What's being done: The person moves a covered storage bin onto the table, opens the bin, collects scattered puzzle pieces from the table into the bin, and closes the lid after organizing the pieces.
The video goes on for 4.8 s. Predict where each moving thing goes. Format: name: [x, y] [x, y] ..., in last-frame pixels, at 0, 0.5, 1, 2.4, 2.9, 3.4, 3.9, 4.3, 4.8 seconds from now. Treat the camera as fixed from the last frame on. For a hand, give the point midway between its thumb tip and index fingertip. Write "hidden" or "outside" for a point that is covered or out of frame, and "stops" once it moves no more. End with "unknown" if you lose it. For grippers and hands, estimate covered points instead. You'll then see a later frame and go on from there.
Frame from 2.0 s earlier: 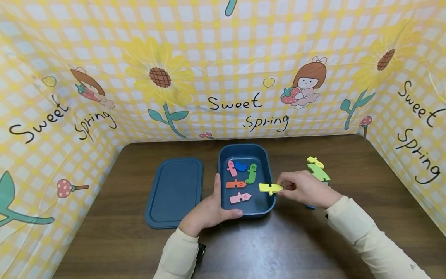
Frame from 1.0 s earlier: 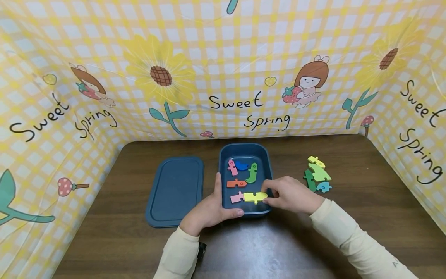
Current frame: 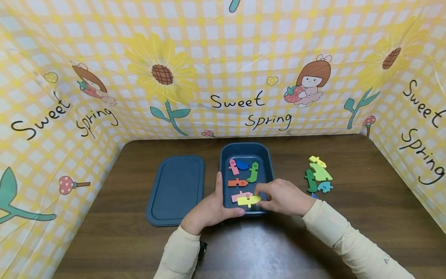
blue puzzle piece: [314, 196] [314, 196] [314, 196] [308, 208] [307, 210] [304, 211] [303, 211] [300, 203] [296, 195]
right hand: [249, 202] [248, 195] [273, 180] [302, 209] [300, 209] [299, 213] [298, 213] [296, 206] [292, 197]

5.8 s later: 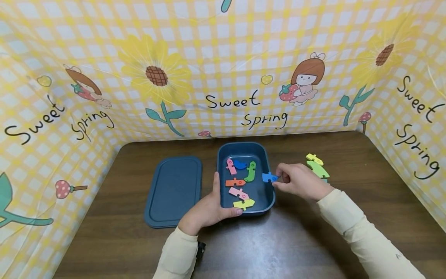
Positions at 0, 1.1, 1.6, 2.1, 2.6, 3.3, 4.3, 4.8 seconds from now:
blue puzzle piece: [270, 177] [250, 164] [243, 163] [242, 162] [242, 173] stops
right hand: [267, 182] [248, 168] [241, 166] [239, 165] [249, 158] [308, 165] [316, 186] [317, 190]

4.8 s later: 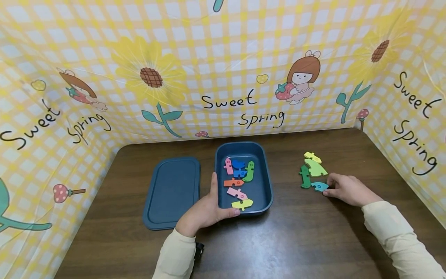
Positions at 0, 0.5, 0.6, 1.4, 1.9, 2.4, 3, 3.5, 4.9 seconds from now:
teal puzzle piece: [320, 187] [320, 187] [320, 187] [313, 180] [302, 173] [292, 169] [279, 162] [267, 157] [247, 148]
right hand: [315, 189] [315, 190] [315, 190] [309, 183] [300, 177] [290, 172] [277, 167] [265, 161] [245, 152]

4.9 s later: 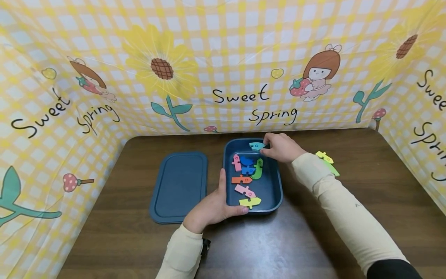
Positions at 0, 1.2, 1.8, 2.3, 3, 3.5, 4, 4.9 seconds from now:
teal puzzle piece: [257, 146] [256, 156] stops
dark green puzzle piece: [317, 183] [317, 183] [312, 177] [307, 177] [304, 182] [303, 182] [303, 182] [295, 177]
right hand: [254, 149] [299, 163] [306, 182] [302, 185] [293, 176] [292, 179] [291, 178] [283, 176]

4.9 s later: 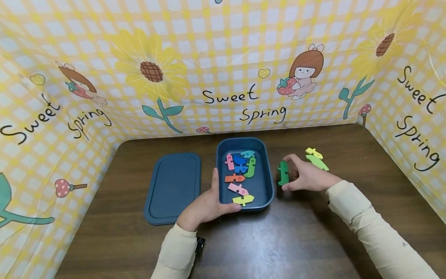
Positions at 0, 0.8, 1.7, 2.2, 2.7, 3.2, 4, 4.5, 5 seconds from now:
dark green puzzle piece: [284, 173] [273, 172] [267, 172] [265, 170] [264, 171] [264, 171] [262, 170] [255, 175] [255, 175]
right hand: [274, 173] [264, 173] [258, 172] [255, 170] [254, 170] [254, 170] [253, 169] [259, 159] [296, 158]

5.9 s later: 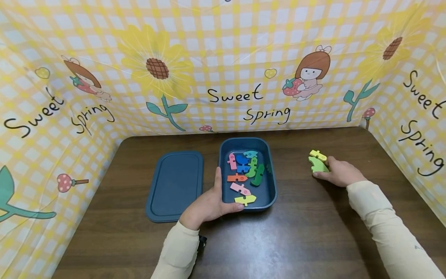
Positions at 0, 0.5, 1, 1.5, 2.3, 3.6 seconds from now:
large lime green puzzle piece: [318, 165] [310, 167] [308, 169] [306, 169] [298, 169] [290, 165]
right hand: [311, 169] [303, 169] [304, 173] [304, 172] [297, 171] [289, 167]

